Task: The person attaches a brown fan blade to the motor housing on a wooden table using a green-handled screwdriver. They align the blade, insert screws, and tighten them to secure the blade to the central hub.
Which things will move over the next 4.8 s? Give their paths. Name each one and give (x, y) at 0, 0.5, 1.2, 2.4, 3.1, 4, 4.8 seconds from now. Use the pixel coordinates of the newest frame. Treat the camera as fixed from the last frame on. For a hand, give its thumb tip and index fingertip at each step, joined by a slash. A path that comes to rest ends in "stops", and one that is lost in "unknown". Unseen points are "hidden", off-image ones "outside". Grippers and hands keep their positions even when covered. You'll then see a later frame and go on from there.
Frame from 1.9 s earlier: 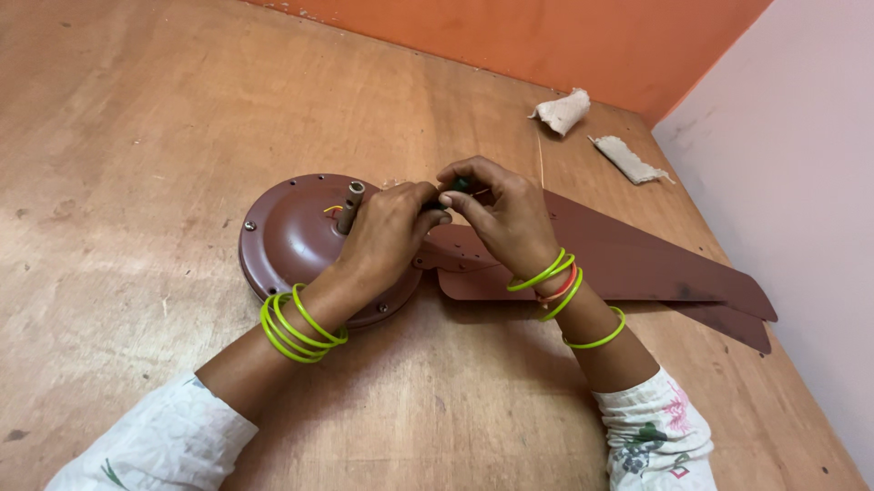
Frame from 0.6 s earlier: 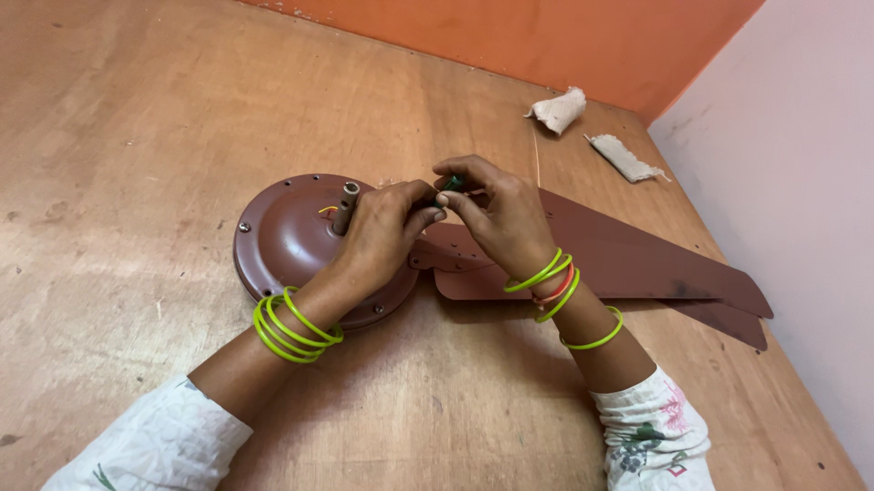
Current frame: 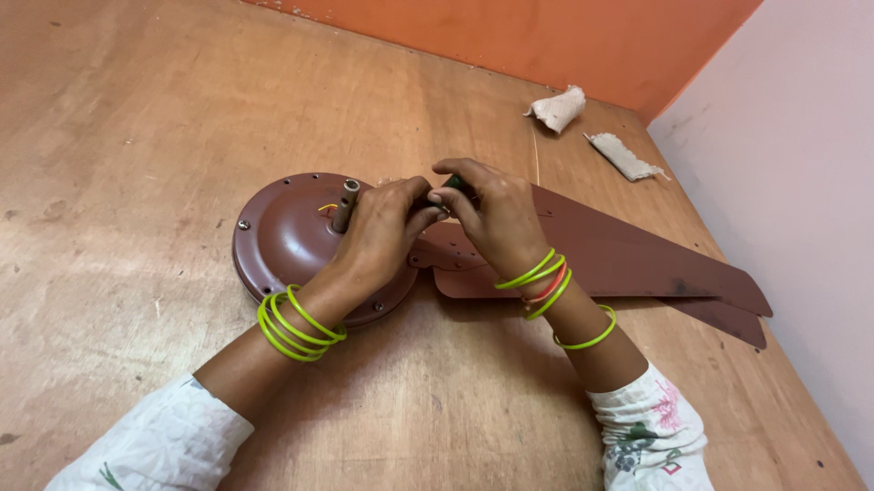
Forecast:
right hand: (437, 191)/(439, 168) (456, 194)/(432, 189) (458, 171)/(460, 164) (457, 171)/(460, 163) (467, 180)/(448, 172) (469, 177)/(447, 177) (465, 177)/(451, 168)

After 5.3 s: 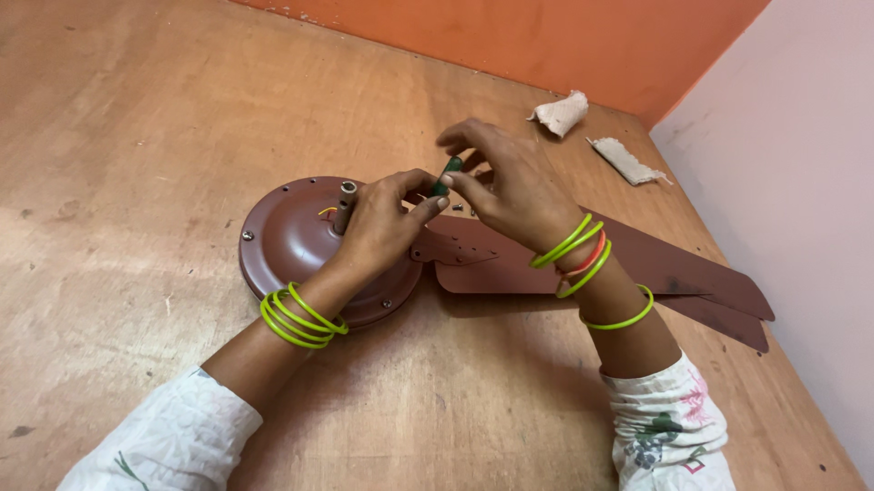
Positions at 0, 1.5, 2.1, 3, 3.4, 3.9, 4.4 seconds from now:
green-handled screwdriver: (442, 185) (446, 187) (441, 187) (438, 186) (443, 186) (427, 168) (420, 163)
left hand: (443, 197)/(438, 185) (443, 203)/(440, 191) (444, 198)/(440, 182) (445, 198)/(439, 185) (445, 198)/(440, 186) (428, 176)/(427, 179) (419, 173)/(416, 177)
right hand: (452, 173)/(450, 149) (457, 175)/(452, 165) (446, 169)/(466, 162) (442, 165)/(445, 152) (448, 162)/(454, 151) (477, 151)/(466, 142) (429, 214)/(428, 209)

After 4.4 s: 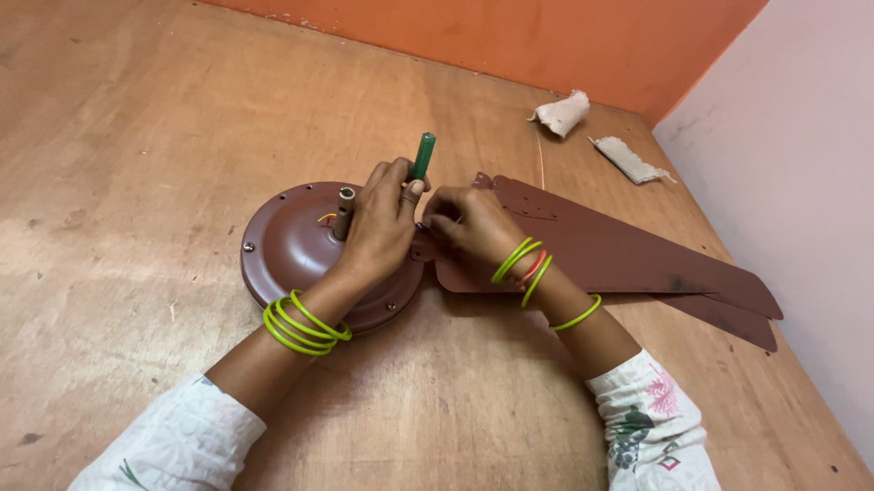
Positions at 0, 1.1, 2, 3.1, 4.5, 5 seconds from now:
green-handled screwdriver: (421, 168) (424, 170) (426, 169) (431, 167) (232, 146) (235, 143)
brown fan blade: (598, 263) (598, 263) (602, 225) (614, 221) stops
small metal screw: (419, 226) (484, 211) (498, 228) stops
left hand: (419, 178)/(417, 182) (423, 182)/(417, 184) (425, 182)/(416, 187) (434, 180)/(433, 192) (228, 149)/(246, 163) (235, 151)/(252, 164)
right hand: (430, 219)/(429, 213) (489, 200)/(492, 184) (527, 210)/(511, 178) (483, 203)/(481, 177) (436, 288)/(440, 238) (434, 289)/(445, 231)

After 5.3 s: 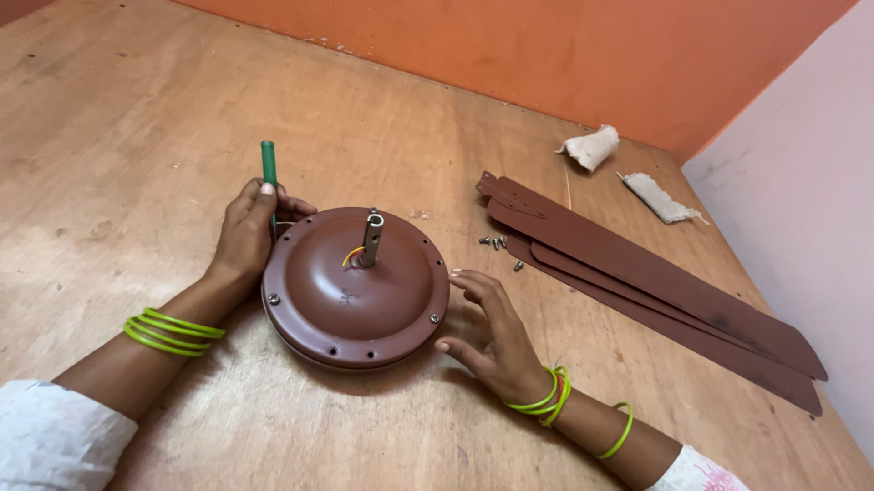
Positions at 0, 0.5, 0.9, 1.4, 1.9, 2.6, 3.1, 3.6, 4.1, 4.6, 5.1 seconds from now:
green-handled screwdriver: (270, 176) (281, 180) (291, 181) (319, 187) (321, 182) (324, 186) (325, 187) (328, 190) (367, 200) (401, 224) (398, 228)
round brown fan motor housing: (355, 286) (356, 287) (354, 288) (387, 295) stops
brown fan blade: (639, 270) (639, 270) (639, 270) (639, 270) (647, 264) (641, 290) (637, 302) (634, 306) (637, 312) (634, 312) (632, 319)
left hand: (269, 185)/(284, 196) (278, 185)/(294, 199) (286, 182)/(304, 201) (314, 192)/(333, 203) (314, 189)/(333, 200) (317, 190)/(338, 204) (320, 189)/(339, 204) (322, 197)/(341, 211) (422, 249)/(375, 216) (414, 267)/(394, 242) (411, 270)/(392, 246)
right hand: (436, 345)/(453, 274) (453, 328)/(462, 267) (443, 336)/(457, 269) (472, 295)/(472, 263) (485, 196)/(501, 160) (496, 265)/(493, 221) (482, 305)/(473, 254) (480, 305)/(474, 251) (519, 347)/(512, 284) (544, 327)/(507, 291) (536, 337)/(507, 298)

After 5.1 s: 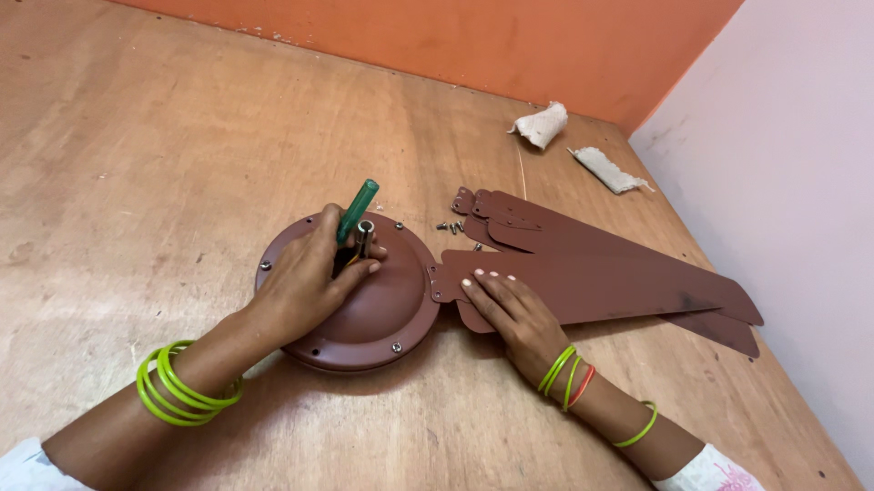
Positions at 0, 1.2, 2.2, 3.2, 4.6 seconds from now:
green-handled screwdriver: (351, 220) (326, 210) (483, 376) (435, 283) (437, 284)
brown fan blade: (587, 286) (589, 291) (587, 300) (596, 307) (597, 309)
left hand: (370, 261)/(346, 239) (377, 246)/(335, 210) (462, 363)/(454, 357) (422, 294)/(417, 260) (418, 287)/(419, 253)

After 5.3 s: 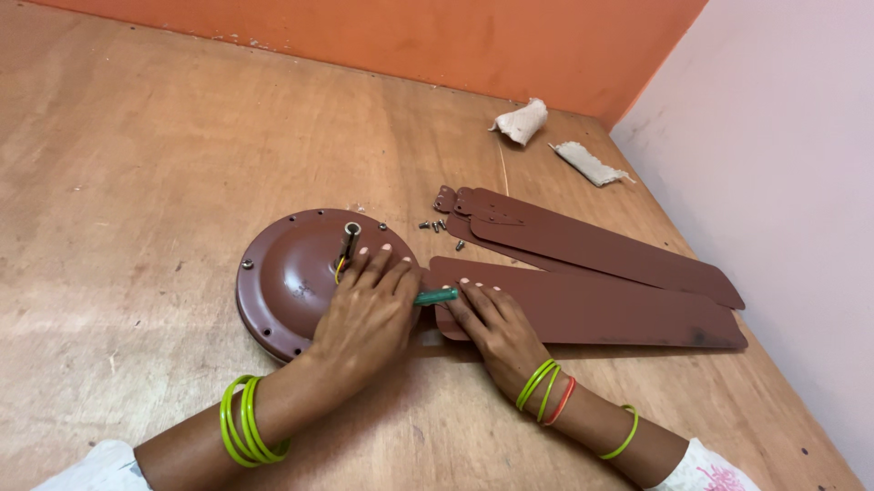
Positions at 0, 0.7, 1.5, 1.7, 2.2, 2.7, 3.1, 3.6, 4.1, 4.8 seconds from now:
green-handled screwdriver: (426, 297) (444, 338) stops
left hand: (404, 300)/(407, 272) (418, 331)/(430, 293) stops

